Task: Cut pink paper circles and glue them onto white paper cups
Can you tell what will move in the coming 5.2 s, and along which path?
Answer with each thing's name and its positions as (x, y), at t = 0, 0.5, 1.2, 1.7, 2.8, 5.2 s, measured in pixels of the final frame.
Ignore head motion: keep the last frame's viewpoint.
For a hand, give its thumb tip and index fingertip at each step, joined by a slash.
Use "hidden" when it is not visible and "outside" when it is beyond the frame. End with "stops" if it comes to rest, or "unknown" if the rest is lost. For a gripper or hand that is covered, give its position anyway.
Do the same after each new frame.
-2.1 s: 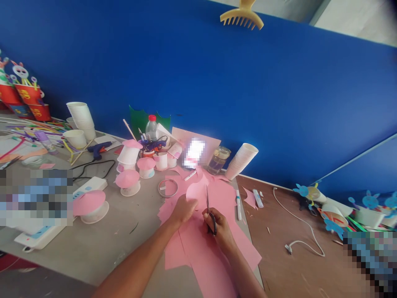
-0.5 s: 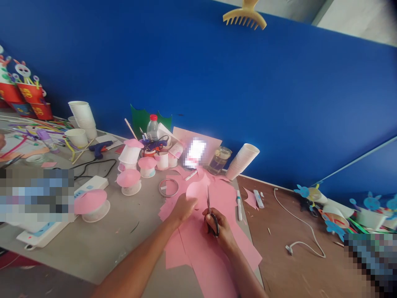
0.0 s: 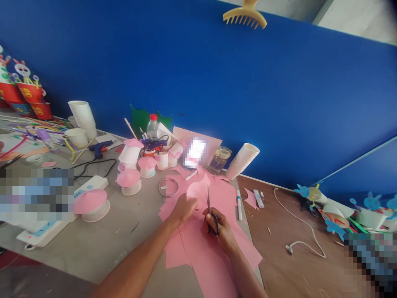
left hand: (196, 204)/(189, 203) (195, 204)/(190, 203) (195, 203)/(189, 202) (196, 203)/(188, 201) (194, 202)/(189, 204) (202, 196)/(195, 204)

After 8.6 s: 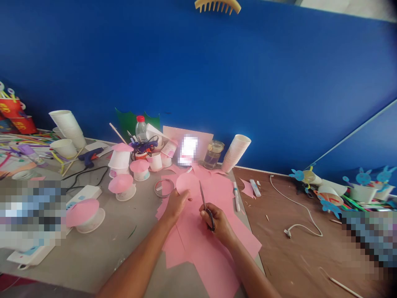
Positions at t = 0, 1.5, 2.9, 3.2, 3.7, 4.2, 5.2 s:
right hand: (200, 209)/(202, 214) (204, 207)/(202, 211) (202, 207)/(201, 212) (202, 207)/(202, 212) (201, 208)/(202, 213) (200, 209)/(201, 214) (208, 203)/(205, 208)

